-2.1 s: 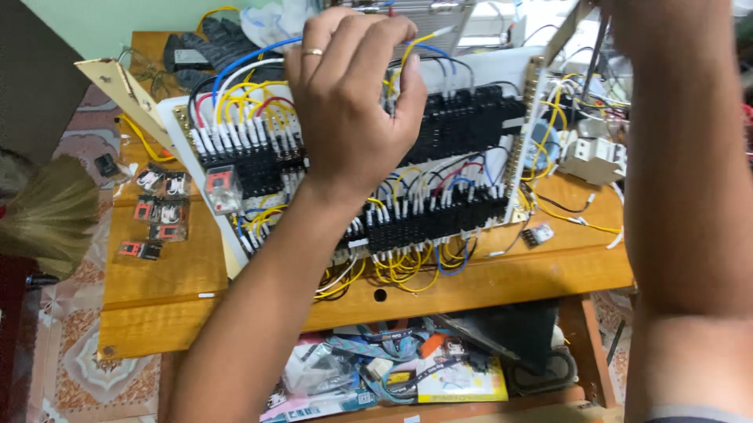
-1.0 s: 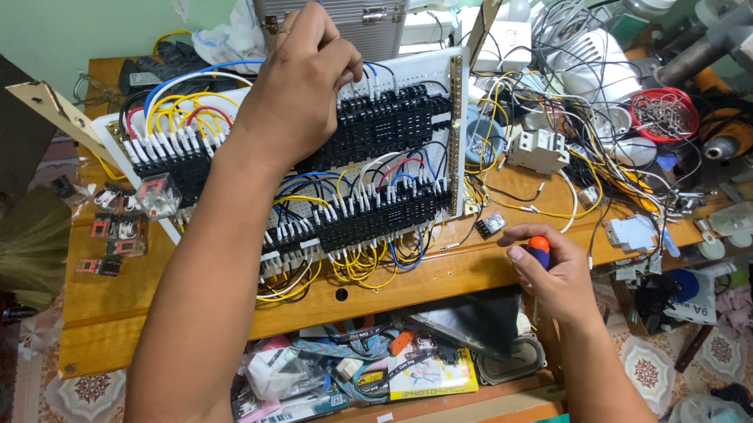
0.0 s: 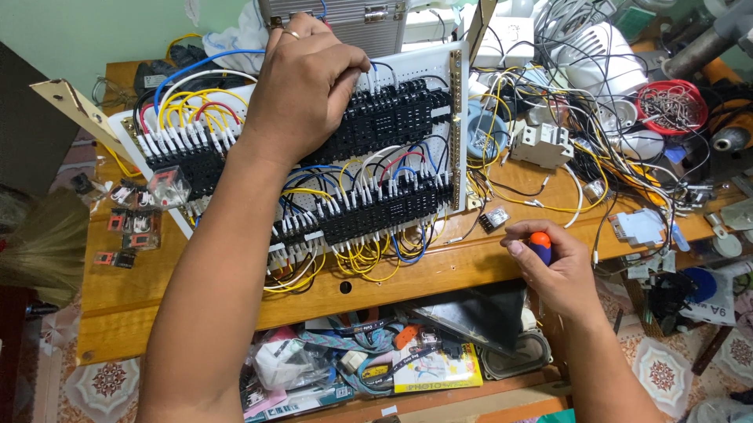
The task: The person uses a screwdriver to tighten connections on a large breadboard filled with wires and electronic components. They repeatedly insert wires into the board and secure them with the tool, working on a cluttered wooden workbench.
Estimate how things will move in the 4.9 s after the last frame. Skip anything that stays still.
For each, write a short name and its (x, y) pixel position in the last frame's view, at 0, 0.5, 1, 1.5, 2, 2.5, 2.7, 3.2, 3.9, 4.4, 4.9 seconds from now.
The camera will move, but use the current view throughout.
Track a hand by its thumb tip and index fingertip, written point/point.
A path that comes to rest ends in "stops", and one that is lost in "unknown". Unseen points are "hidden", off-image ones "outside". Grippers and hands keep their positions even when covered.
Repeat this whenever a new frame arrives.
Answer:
orange and blue screwdriver: (540, 251) (540, 254) (541, 255) (533, 263) (484, 145) (434, 127) (426, 127) (411, 128) (390, 131) (388, 133) (423, 139)
short yellow jumper wire: hidden hidden (336, 73) (333, 72) (338, 67) (343, 61) (346, 58) (345, 56) (331, 61) (333, 53) (331, 53)
left hand: (354, 74)/(363, 70) (354, 74)/(366, 71) (355, 76)/(363, 68) (355, 75)/(366, 65) (358, 77)/(361, 67) (357, 72)/(359, 58) (357, 72)/(359, 56) (354, 69)/(357, 56) (354, 73)/(359, 61) (350, 74)/(358, 49) (346, 71)/(357, 47)
right hand: (511, 246)/(511, 235) (509, 248)/(509, 236) (509, 250)/(510, 237) (514, 266)/(503, 240) (481, 162)/(497, 151) (433, 123)/(443, 124) (418, 127)/(431, 123) (398, 151)/(373, 126) (363, 152)/(399, 121) (382, 129)/(390, 116) (384, 136)/(369, 101)

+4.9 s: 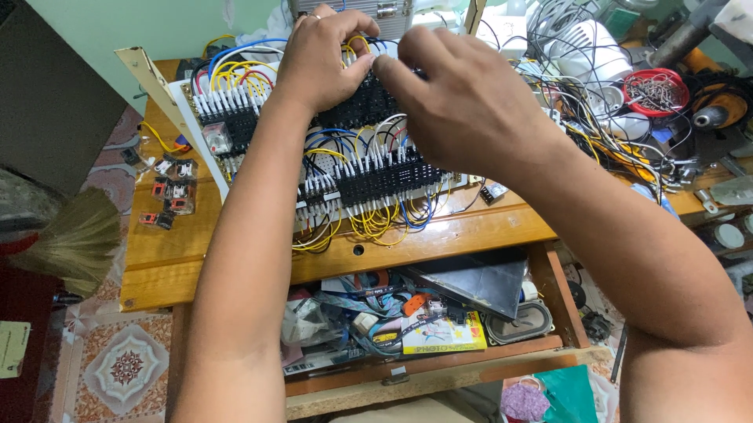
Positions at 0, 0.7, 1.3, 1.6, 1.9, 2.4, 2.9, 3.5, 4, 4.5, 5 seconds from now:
orange and blue screwdriver: (435, 91) (481, 93) (633, 180) (557, 181) (543, 182) (543, 182) (536, 187) (590, 175) (587, 202) (576, 213) (581, 217)
long yellow wire with white ends: hidden hidden (516, 178) (516, 178) (516, 178) (516, 178) (516, 172) (547, 161) (544, 190) (534, 211) (540, 217)
left hand: (368, 56)/(378, 34) (356, 51)/(363, 39) (356, 40)/(356, 40) (347, 42)/(345, 39) (346, 41)/(342, 39) (346, 40)/(341, 39) (354, 41)/(347, 40) stops
right hand: (403, 93)/(391, 63) (471, 99)/(500, 77) (609, 165)/(612, 166) (544, 183)/(548, 175) (537, 185)/(539, 184) (528, 188)/(530, 178) (528, 192)/(531, 186) (582, 172)/(574, 165) (565, 216)/(561, 212) (569, 233)/(558, 231) (575, 238)/(561, 236)

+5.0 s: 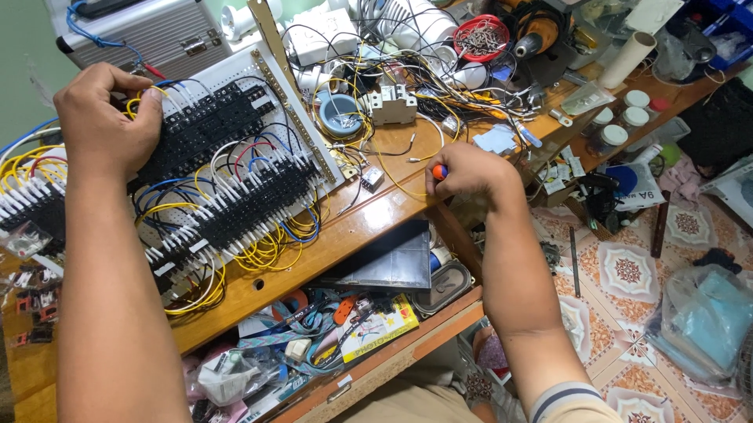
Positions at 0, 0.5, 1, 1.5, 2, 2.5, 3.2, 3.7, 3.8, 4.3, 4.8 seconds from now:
orange and blue screwdriver: (440, 173) (495, 171) (504, 130) (495, 131) (385, 192) (367, 202) (368, 197) (368, 197) (366, 196) (365, 201) (370, 195)
short yellow jumper wire: (151, 88) (131, 91) stops
long yellow wire with white ends: (399, 187) (434, 204) (454, 149) (389, 131) (246, 121) (237, 152) (232, 143) (227, 149) (225, 149) (226, 148) (234, 141)
left hand: (152, 88)/(146, 90) (235, 114)/(241, 91) (399, 204)/(414, 231) (294, 218)/(304, 201) (320, 202)/(316, 196) (324, 193)/(322, 188) (321, 189)/(322, 183) (325, 193)/(332, 191) (325, 194)/(334, 191) (325, 193)/(327, 190) (293, 186)/(297, 185)
right hand: (443, 193)/(431, 196) (478, 194)/(471, 199) (515, 95)/(527, 100) (496, 92)/(507, 82) (346, 208)/(343, 201) (331, 217)/(332, 216) (331, 203)/(334, 202) (333, 205)/(340, 206) (333, 204)/(340, 206) (331, 205)/(338, 207) (334, 196)/(337, 197)

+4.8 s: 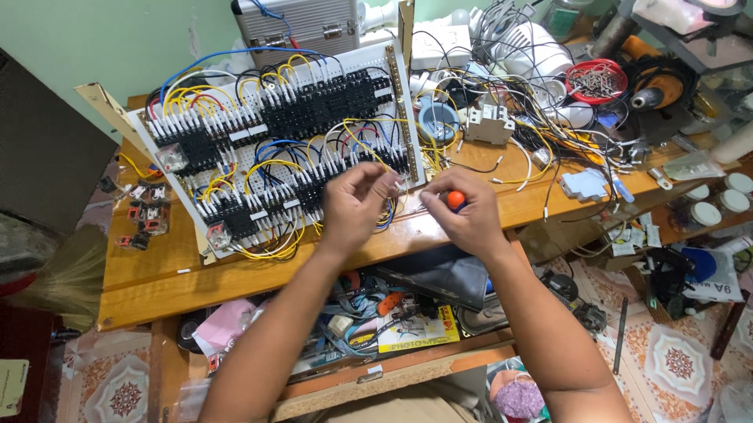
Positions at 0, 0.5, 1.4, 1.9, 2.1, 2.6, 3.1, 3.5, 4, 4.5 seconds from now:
orange and blue screwdriver: (456, 201) (499, 176) (492, 181) (490, 180) (490, 181) (489, 181) (493, 181) (443, 132) (329, 101) (311, 109)
long yellow wire with white ends: (359, 120) (339, 2) outside (340, 5) stops
left hand: (391, 173)/(393, 174) (296, 68)/(291, 71) stops
right hand: (422, 193)/(424, 195) (471, 159)/(468, 155) (464, 167)/(461, 162) (463, 167)/(459, 162) (461, 167)/(458, 162) (461, 168)/(457, 162) (474, 183)/(474, 153) (409, 139)/(438, 116) (320, 102)/(331, 93) (297, 118)/(311, 101)

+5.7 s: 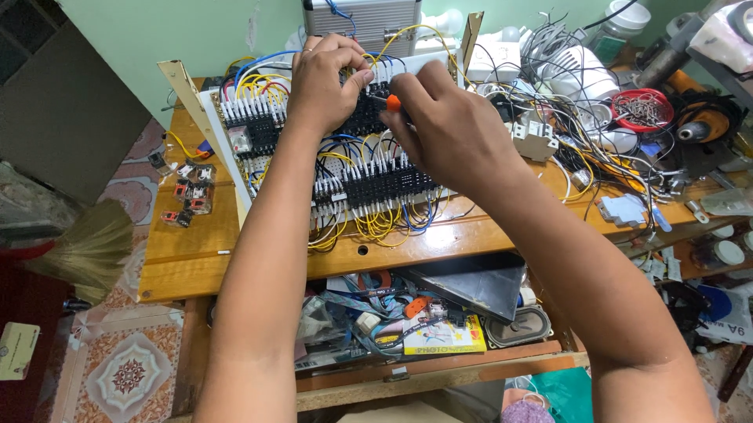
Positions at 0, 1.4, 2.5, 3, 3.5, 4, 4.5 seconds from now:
orange and blue screwdriver: (399, 106) (397, 107) (398, 107) (473, 78) (495, 72) (487, 98) (477, 141)
long yellow wire with white ends: (421, 26) (421, 27) (420, 25) (413, 25) (426, 37) (433, 60) (442, 77)
left hand: (370, 72)/(368, 75) (370, 73)/(367, 74) (370, 72)/(366, 76) (366, 68)/(363, 58) (368, 68)/(373, 50) (367, 68)/(374, 56) (367, 68)/(378, 56)
right hand: (390, 116)/(402, 100) (385, 121)/(396, 78) (384, 104)/(401, 96) (448, 70)/(474, 78) (468, 81)/(483, 62) (468, 98)/(472, 97) (462, 139)/(459, 132)

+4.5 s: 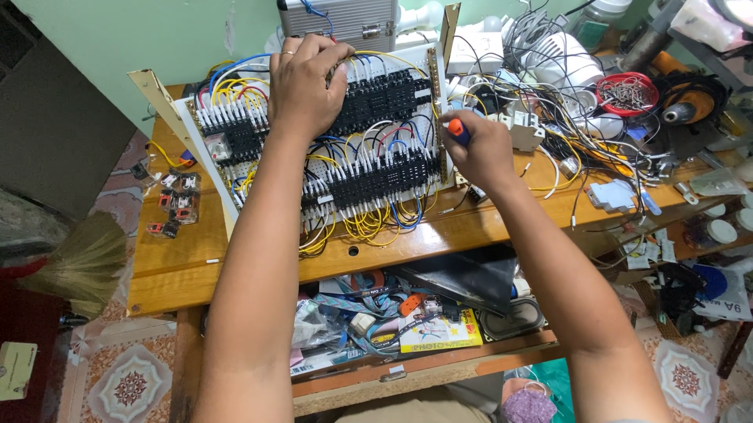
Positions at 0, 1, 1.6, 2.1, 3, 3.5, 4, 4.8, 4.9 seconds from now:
orange and blue screwdriver: (459, 133) (468, 191) (449, 196) (448, 198) (449, 198) (450, 202) (443, 203) stops
long yellow wire with white ends: (420, 71) (428, 78) (433, 85) stops
left hand: (343, 65)/(353, 53) (344, 64)/(353, 51) (344, 63)/(354, 52) (344, 64)/(354, 52) (343, 63)/(352, 53) (343, 64)/(353, 52) (347, 64)/(357, 51) (337, 63)/(352, 37) (352, 76)/(360, 59)
right hand: (444, 132)/(441, 125) (461, 199)/(447, 180) (432, 195)/(437, 185) (434, 197)/(436, 188) (436, 204)/(437, 187) (428, 198)/(433, 193) (428, 205)/(430, 194) stops

